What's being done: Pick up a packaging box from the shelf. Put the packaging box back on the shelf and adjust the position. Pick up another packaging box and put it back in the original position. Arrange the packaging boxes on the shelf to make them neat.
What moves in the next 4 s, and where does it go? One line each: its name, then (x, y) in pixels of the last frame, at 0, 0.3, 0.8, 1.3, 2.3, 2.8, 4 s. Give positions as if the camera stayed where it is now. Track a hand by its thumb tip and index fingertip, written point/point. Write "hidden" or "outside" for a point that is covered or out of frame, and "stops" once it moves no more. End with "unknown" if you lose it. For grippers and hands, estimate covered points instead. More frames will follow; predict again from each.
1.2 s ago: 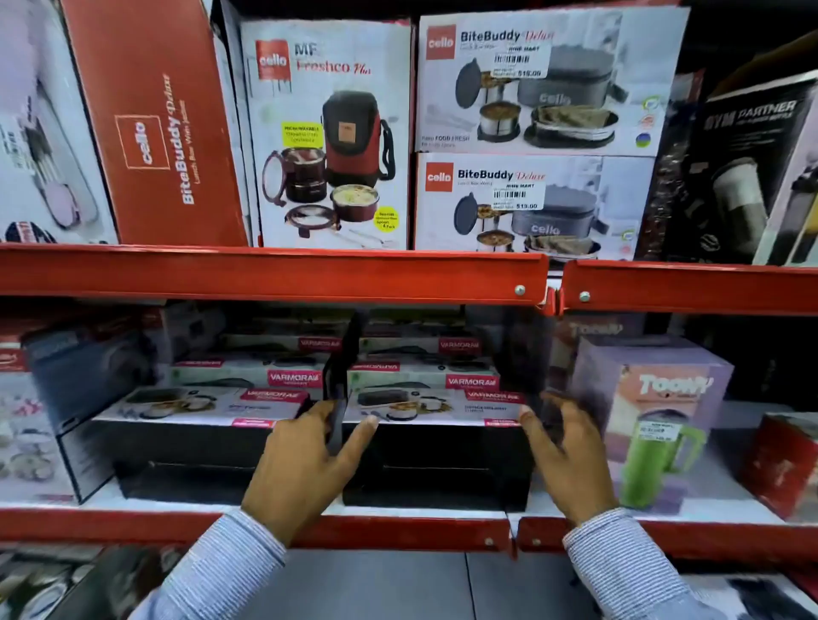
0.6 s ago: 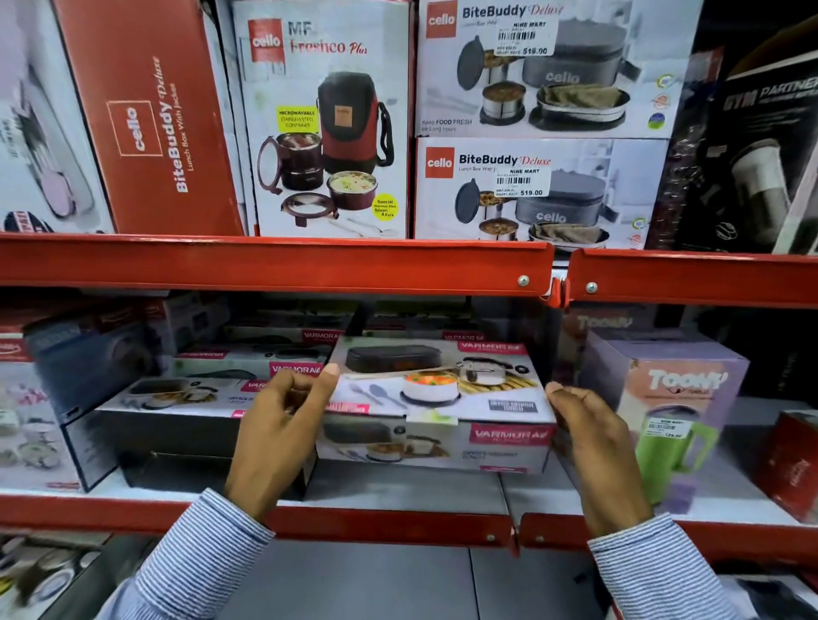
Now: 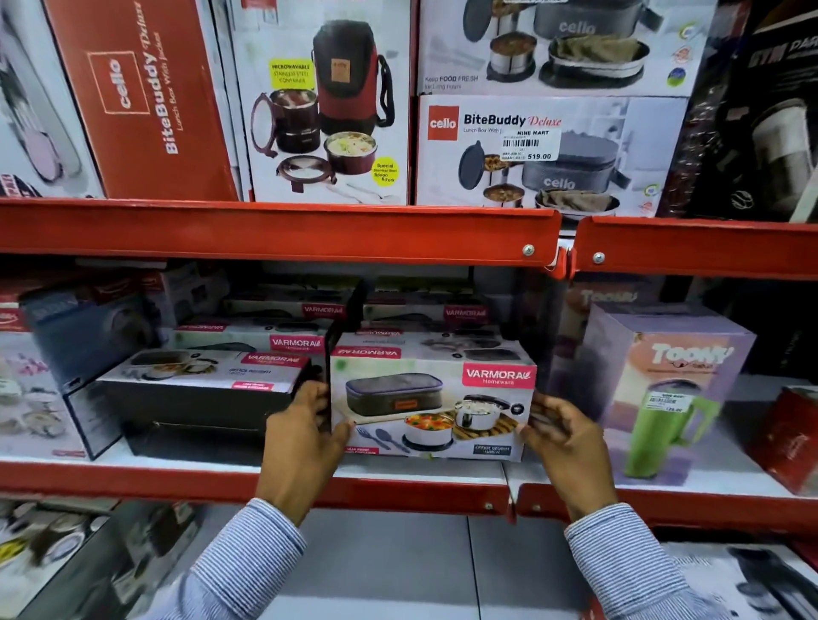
Varmora lunch box carton: (432, 396) (430, 419) stops
Varmora lunch box carton: (204, 405) (204, 405) (204, 405) (204, 405) (161, 396) (188, 378) (205, 414)
left hand: (352, 422)/(340, 393) (351, 441)/(338, 414) (355, 444)/(324, 393) (267, 445)/(236, 358) (87, 363)/(98, 401) (104, 408)/(94, 385) (126, 442)/(120, 412)
right hand: (518, 434)/(526, 402) (511, 452)/(523, 421) (529, 442)/(549, 410) (362, 410)/(397, 335) (237, 355)/(289, 355) (274, 407)/(310, 377) (279, 455)/(301, 430)

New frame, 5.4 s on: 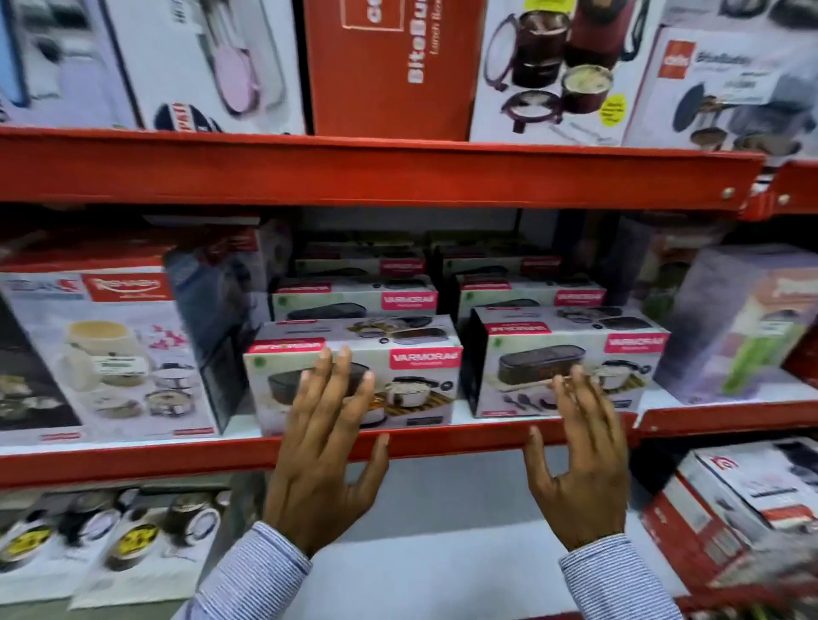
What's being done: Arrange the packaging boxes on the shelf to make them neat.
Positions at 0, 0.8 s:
left hand: (383, 434)/(366, 371) (517, 406)/(474, 366)
right hand: (538, 427)/(560, 380) (648, 396)/(646, 371)

